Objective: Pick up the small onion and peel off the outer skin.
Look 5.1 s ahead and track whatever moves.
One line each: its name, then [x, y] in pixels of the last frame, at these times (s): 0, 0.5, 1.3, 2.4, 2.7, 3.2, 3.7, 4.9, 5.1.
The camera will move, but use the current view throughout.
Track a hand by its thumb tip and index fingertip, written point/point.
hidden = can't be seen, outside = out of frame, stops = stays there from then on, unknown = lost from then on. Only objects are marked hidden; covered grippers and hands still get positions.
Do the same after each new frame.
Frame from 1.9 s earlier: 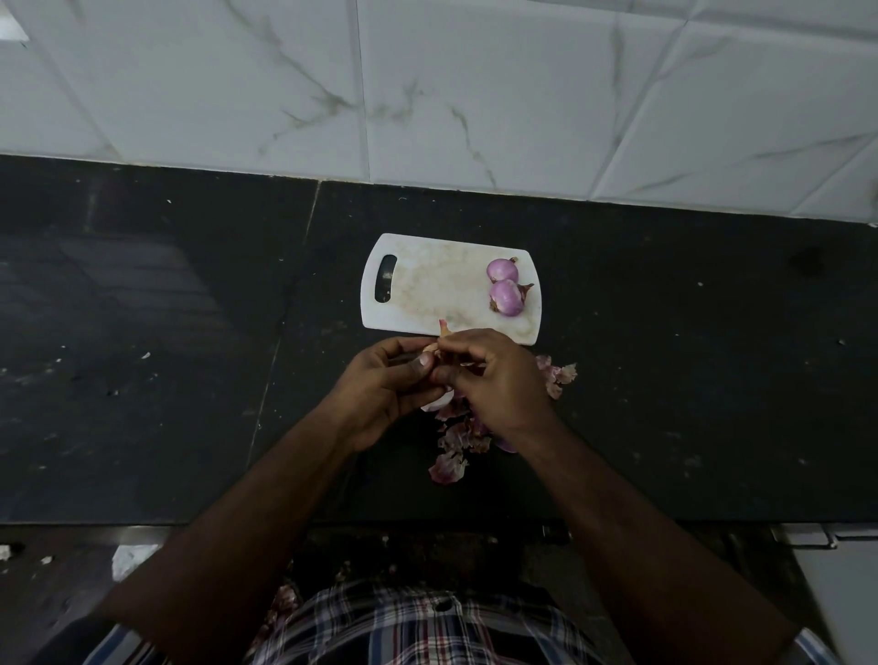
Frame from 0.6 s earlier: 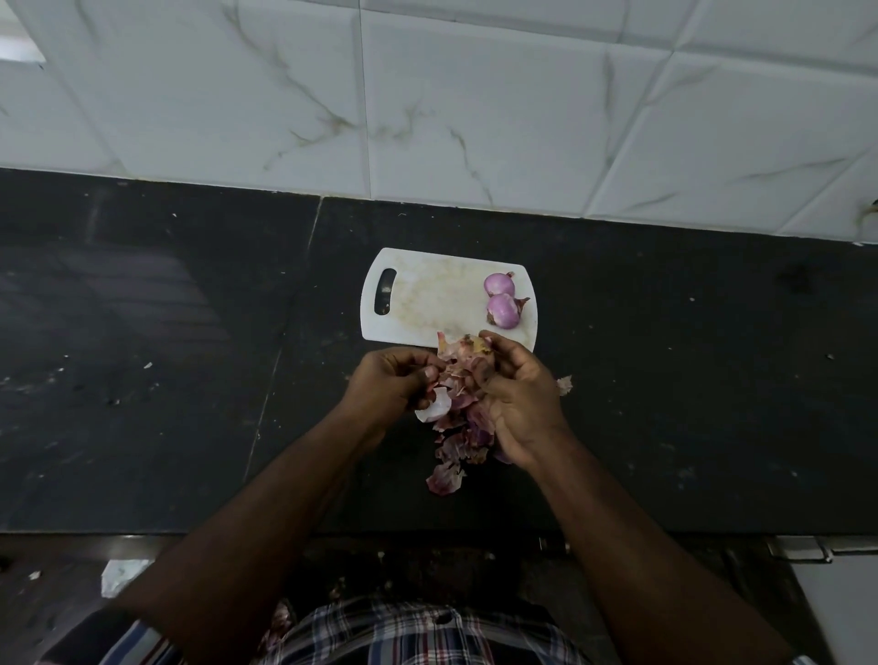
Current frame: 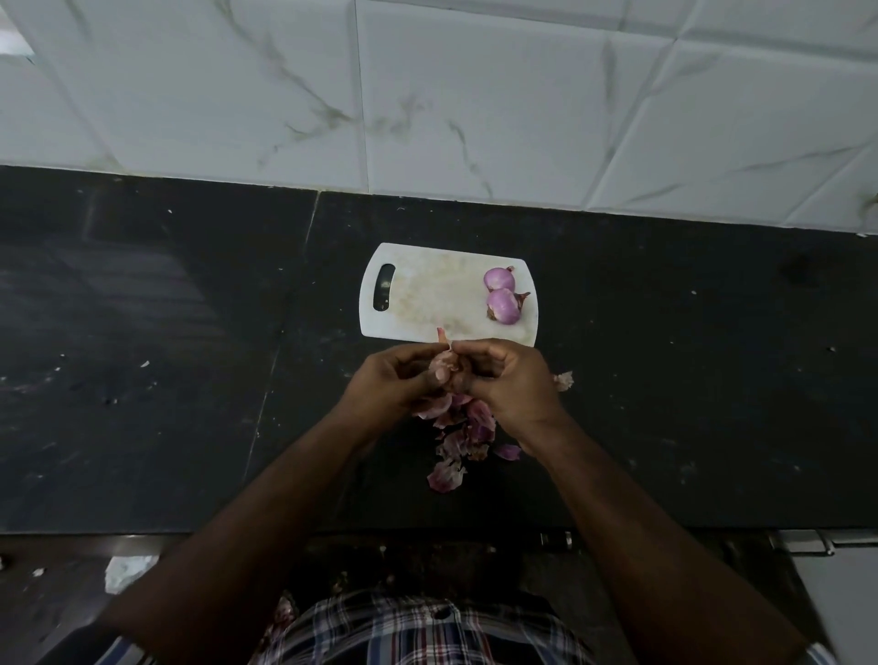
left hand: [442, 371]/[446, 352] [427, 363]/[441, 349] [431, 367]/[429, 347] [430, 363]/[442, 340] [433, 365]/[444, 349] [422, 368]/[436, 349] [415, 364]/[429, 345] [419, 351]/[434, 344] [421, 359]/[437, 343]
right hand: [449, 380]/[452, 342] [466, 364]/[456, 345] [453, 353]/[449, 346] [450, 354]/[446, 337] [441, 359]/[441, 339] [455, 361]/[450, 344] [451, 363]/[449, 344] [463, 354]/[444, 340] [450, 360]/[444, 343]

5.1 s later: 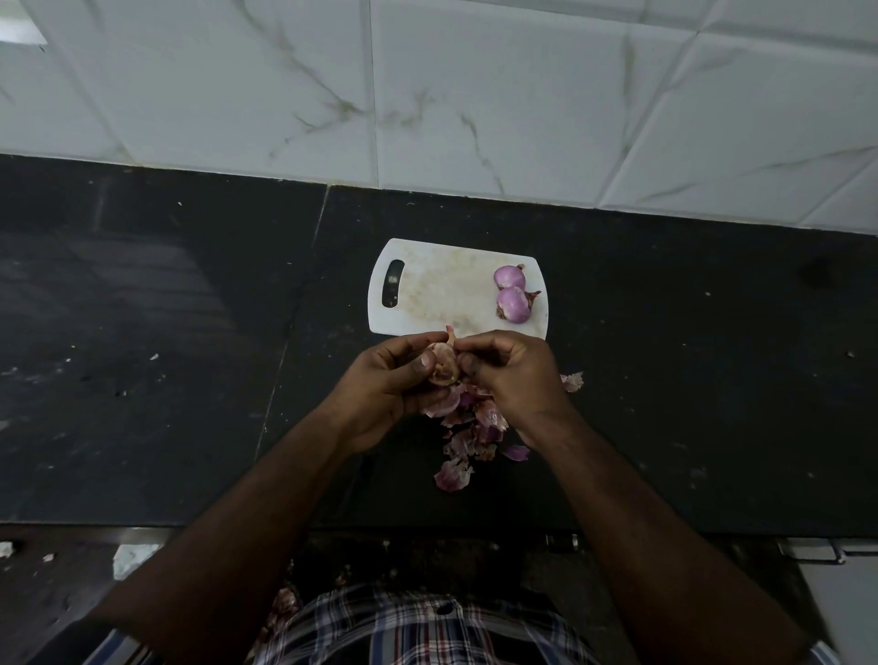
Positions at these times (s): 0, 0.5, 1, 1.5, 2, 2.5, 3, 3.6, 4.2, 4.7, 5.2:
left hand: [431, 358]/[447, 341] [438, 377]/[447, 345] [438, 382]/[445, 349] [437, 389]/[440, 348] [444, 392]/[448, 350] [436, 376]/[444, 348] [431, 351]/[433, 356] [437, 356]/[444, 330] [433, 333]/[435, 346] [445, 365]/[449, 333] [437, 372]/[447, 347]
right hand: [460, 360]/[455, 342] [455, 363]/[448, 328] [464, 347]/[457, 350] [475, 348]/[473, 331] [468, 355]/[462, 347] [443, 381]/[446, 333] [442, 363]/[448, 326] [467, 346]/[454, 331] [452, 342]/[448, 329] [466, 341]/[462, 334] [465, 344]/[461, 323]

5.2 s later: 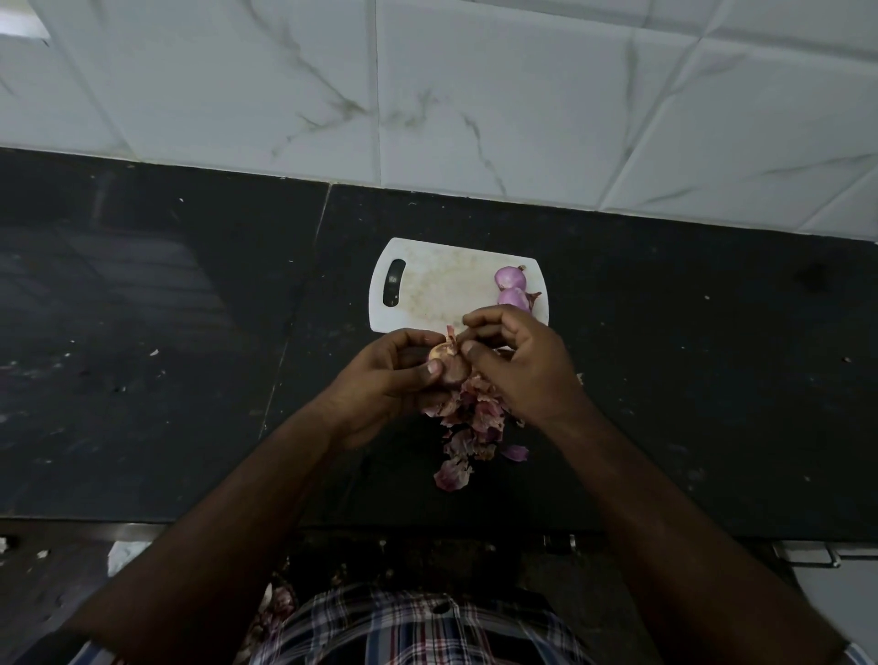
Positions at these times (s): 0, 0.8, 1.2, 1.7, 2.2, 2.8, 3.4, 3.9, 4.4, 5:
small red onion: [447, 363] [443, 374] [439, 372] [429, 364] [432, 358] [435, 359] [431, 361] [433, 360] stops
left hand: [438, 371]/[448, 347] [428, 371]/[450, 350] [427, 365]/[451, 349] [413, 350]/[448, 344] [440, 363]/[440, 337] [439, 362]/[448, 340] [427, 363]/[443, 344] [431, 361]/[445, 344] [438, 364]/[451, 350] [439, 365]/[452, 352]
right hand: [466, 343]/[463, 322] [481, 337]/[472, 319] [454, 360]/[444, 342] [469, 351]/[464, 350] [455, 350]/[445, 339] [449, 358]/[449, 351] [453, 348]/[444, 343] [450, 351]/[444, 344] [456, 360]/[455, 353] [453, 355]/[449, 314]

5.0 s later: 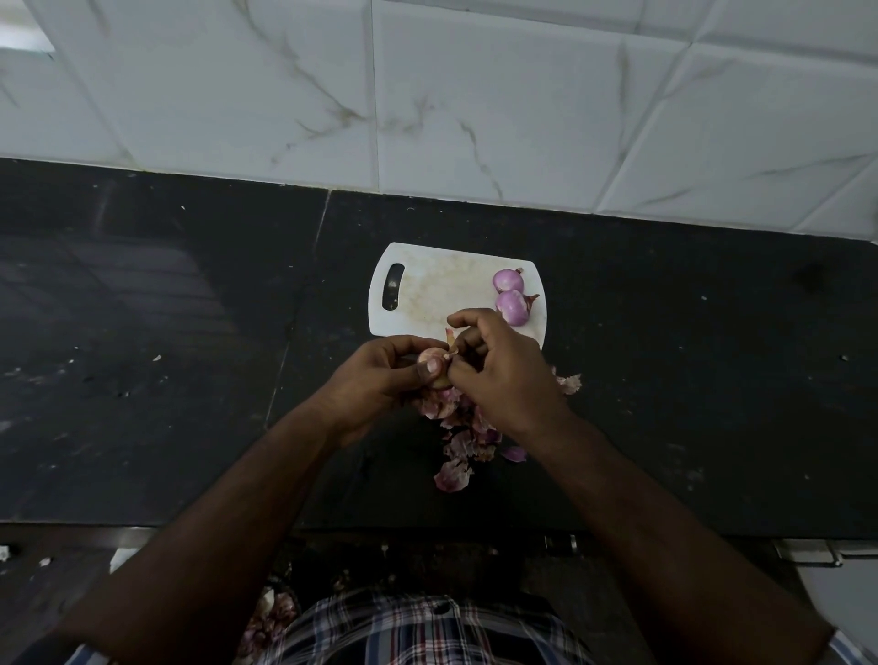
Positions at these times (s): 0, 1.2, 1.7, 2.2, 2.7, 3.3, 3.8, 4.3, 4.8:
small red onion: [435, 367] [437, 386] [430, 377] [423, 368] [424, 368] [429, 364] [429, 361] [434, 359] [437, 353]
left hand: [437, 366]/[450, 353] [431, 370]/[456, 374] [419, 364]/[447, 364] [412, 365]/[441, 345] [423, 365]/[437, 350] [432, 359]/[441, 348] [417, 346]/[442, 341] [426, 340]/[440, 338] [425, 330]/[449, 333]
right hand: [451, 357]/[447, 316] [450, 368]/[448, 338] [443, 363]/[447, 331] [463, 352]/[453, 334] [448, 356]/[434, 348] [441, 357]/[435, 362] [451, 354]/[442, 341] [443, 353]/[443, 350] [463, 341]/[451, 332]

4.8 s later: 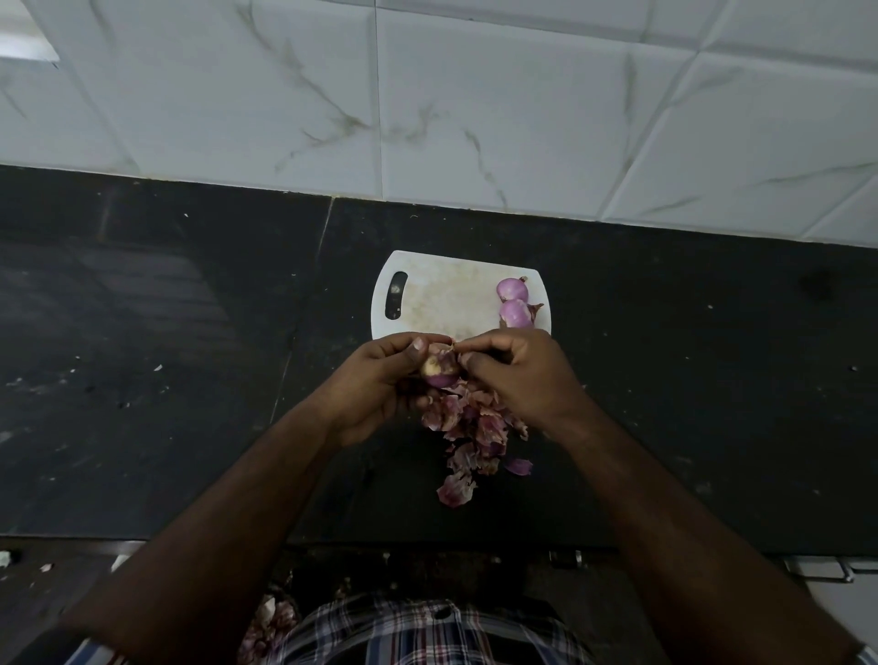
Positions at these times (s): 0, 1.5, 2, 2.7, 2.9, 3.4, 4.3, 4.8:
left hand: [428, 344]/[453, 346] [426, 376]/[447, 355] [433, 374]/[444, 352] [449, 382]/[447, 353] [452, 380]/[447, 352] [430, 366]/[431, 343] [432, 372]/[432, 348] [434, 378]/[439, 347]
right hand: [467, 354]/[454, 345] [444, 374]/[440, 341] [444, 370]/[444, 345] [444, 367]/[444, 346] [444, 368]/[443, 345] [460, 360]/[448, 342] [449, 361]/[455, 345] [465, 371]/[466, 356]

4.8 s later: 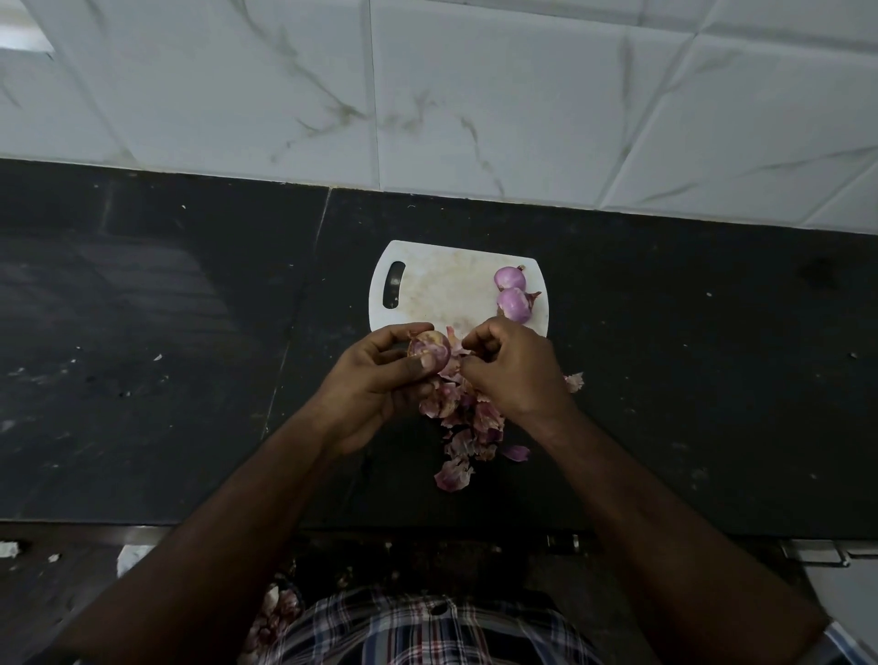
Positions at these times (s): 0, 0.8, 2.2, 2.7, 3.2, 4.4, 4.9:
left hand: [430, 364]/[434, 333] [444, 385]/[444, 346] [439, 364]/[445, 338] [433, 359]/[442, 349] [434, 357]/[441, 351] [428, 368]/[443, 339] [438, 374]/[447, 337]
right hand: [461, 357]/[462, 342] [442, 372]/[447, 343] [449, 353]/[446, 328] [459, 351]/[449, 332] [464, 347]/[453, 329] [476, 345]/[467, 337] [463, 350]/[452, 336]

